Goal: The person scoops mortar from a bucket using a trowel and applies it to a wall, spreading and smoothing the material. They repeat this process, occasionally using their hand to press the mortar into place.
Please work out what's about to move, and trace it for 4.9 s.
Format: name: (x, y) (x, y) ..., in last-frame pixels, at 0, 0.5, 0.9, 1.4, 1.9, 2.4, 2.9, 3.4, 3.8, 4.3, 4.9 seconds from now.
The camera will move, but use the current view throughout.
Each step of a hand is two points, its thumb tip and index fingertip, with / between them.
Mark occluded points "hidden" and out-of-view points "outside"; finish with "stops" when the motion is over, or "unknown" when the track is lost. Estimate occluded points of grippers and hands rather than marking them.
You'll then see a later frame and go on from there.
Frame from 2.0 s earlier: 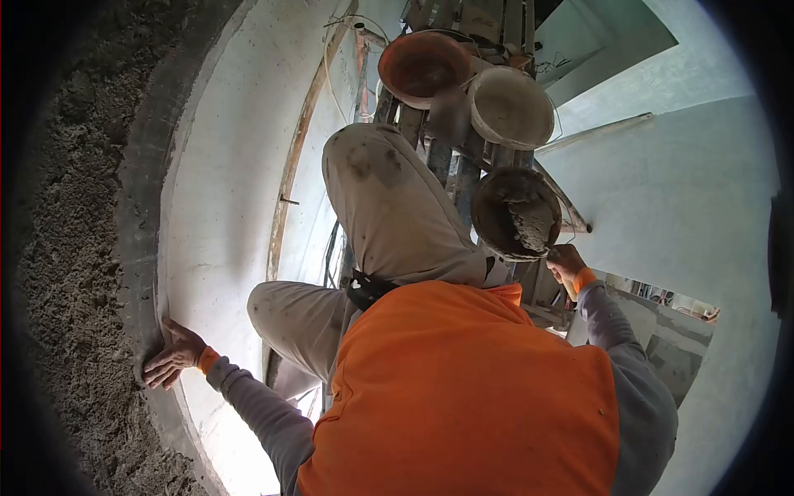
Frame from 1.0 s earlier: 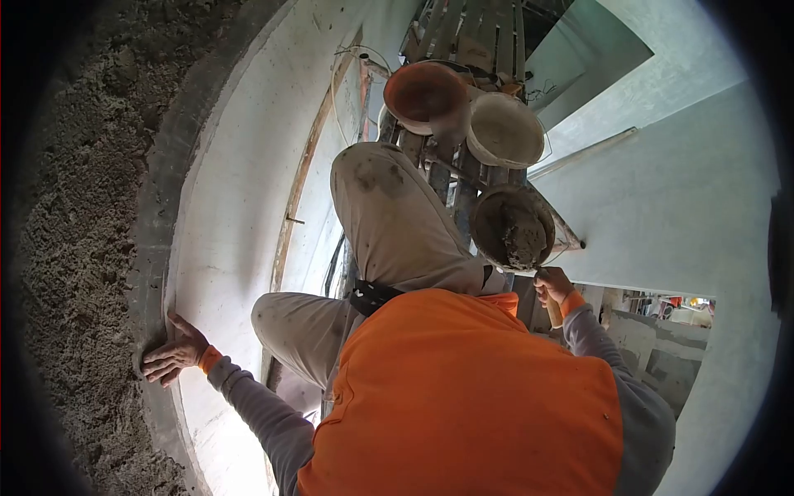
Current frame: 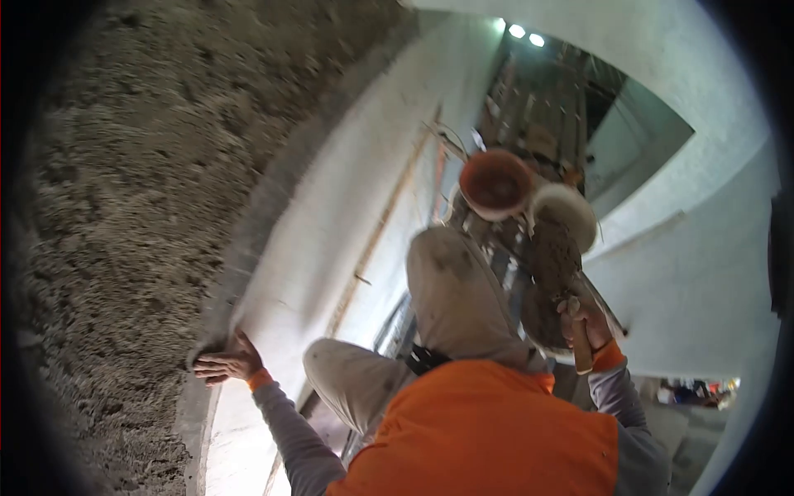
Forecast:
wooden-handled masonry trowel: (566, 291) (524, 50) outside (400, 12) outside outside outside (389, 7) outside outside outside
right hand: (577, 312)/(564, 308) (505, 55)/(505, 45) outside (376, 35)/(378, 29) outside outside outside (375, 20)/(379, 14) outside outside/(379, 13) outside/(404, 5)

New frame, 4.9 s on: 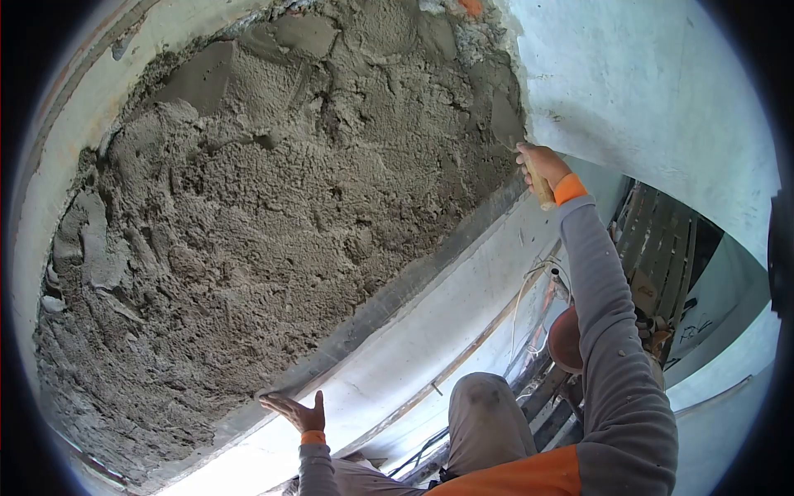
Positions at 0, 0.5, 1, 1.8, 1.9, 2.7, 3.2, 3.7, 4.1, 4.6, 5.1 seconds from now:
wooden-handled masonry trowel: (516, 144) (528, 140) (517, 141) (524, 157) (530, 157) (504, 106) (497, 135) (455, 176) (410, 135) (414, 138) (484, 139)
right hand: (519, 143)/(521, 161) (525, 141)/(523, 155) (511, 149)/(514, 152) (511, 167)/(515, 171) (511, 168)/(515, 172) (512, 107)/(499, 106) (489, 164)/(500, 143) (432, 168)/(434, 168) (387, 123)/(392, 124) (404, 125)/(398, 127) (468, 156)/(485, 142)

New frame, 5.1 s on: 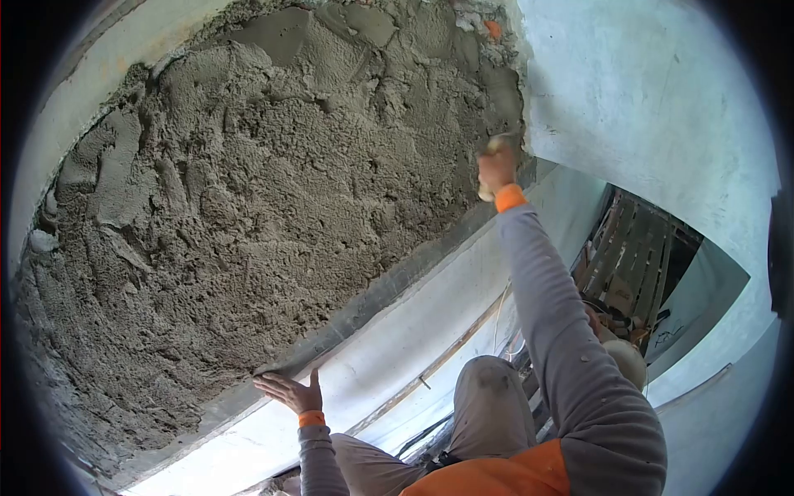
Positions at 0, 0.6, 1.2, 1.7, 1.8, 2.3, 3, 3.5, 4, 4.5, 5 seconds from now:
wooden-handled masonry trowel: (499, 139) (474, 131) (527, 152) (525, 237) (550, 268) (619, 431) (595, 469) (616, 453) (586, 471) (583, 476) (585, 477)
right hand: (485, 151)/(499, 142) (453, 140)/(456, 140) (511, 164)/(509, 152) (514, 267)/(517, 256) (537, 306)/(539, 293) (632, 448)/(636, 447) (599, 484)/(600, 481) (615, 472)/(617, 470) (583, 484)/(583, 486) stops

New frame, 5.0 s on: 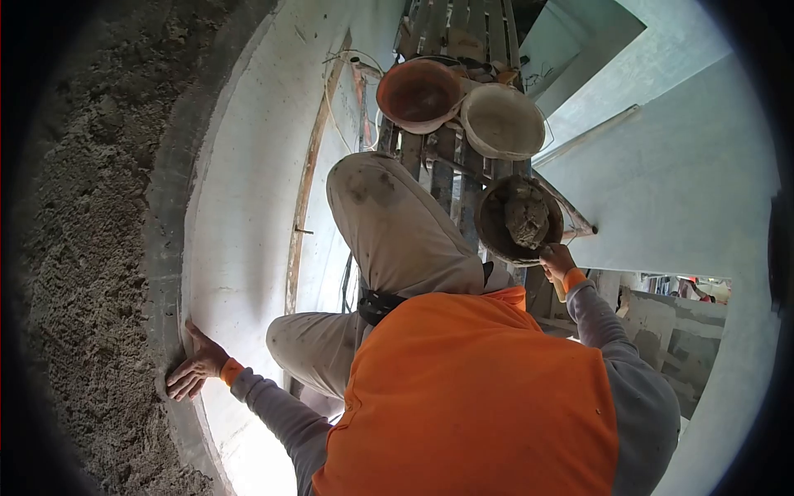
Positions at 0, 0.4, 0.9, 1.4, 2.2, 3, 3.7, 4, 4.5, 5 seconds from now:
wooden-handled masonry trowel: (538, 244) (541, 239) (468, 123) hidden hidden hidden hidden (384, 24) (530, 221) (536, 237)
right hand: (542, 257)/(545, 259) (549, 256)/(547, 257) (487, 156)/(456, 133) unknown

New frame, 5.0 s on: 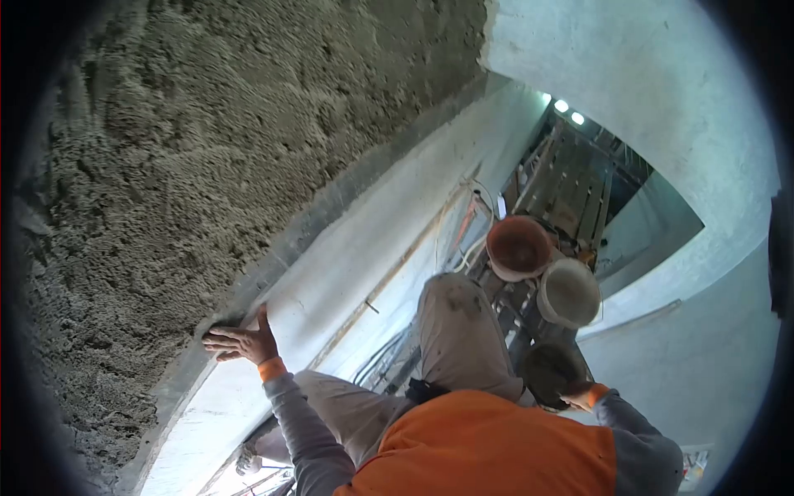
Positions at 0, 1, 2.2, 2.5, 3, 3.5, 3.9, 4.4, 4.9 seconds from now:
wooden-handled masonry trowel: (561, 389) (559, 395) (565, 401) (569, 393) (579, 243) (606, 48) outside (517, 193) (558, 386)
right hand: (566, 396)/(566, 398) (562, 414)/(559, 408) (568, 412)/(570, 417) (575, 403)/(573, 407) (587, 258)/(572, 245) (572, 26)/(581, 33) outside (526, 235)/(527, 232) (563, 404)/(566, 403)

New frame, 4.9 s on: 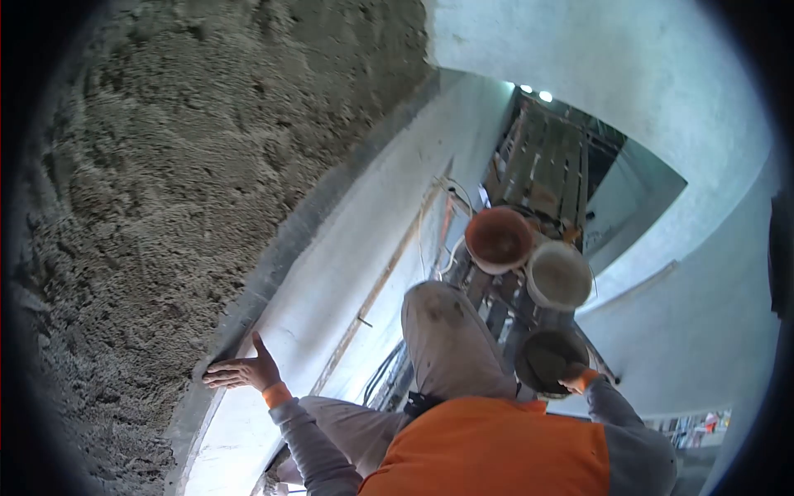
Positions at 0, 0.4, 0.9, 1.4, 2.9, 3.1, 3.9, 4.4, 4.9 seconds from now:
wooden-handled masonry trowel: (561, 372) (582, 351) (564, 368) (578, 357) (564, 384) (569, 381) (507, 244) (522, 24) outside
right hand: (568, 389)/(571, 387) (584, 368)/(586, 365) (573, 387)/(575, 386) (579, 372)/(582, 373) (567, 396)/(568, 401) (569, 394)/(568, 398) (521, 256)/(498, 252) (489, 14)/(501, 17) outside

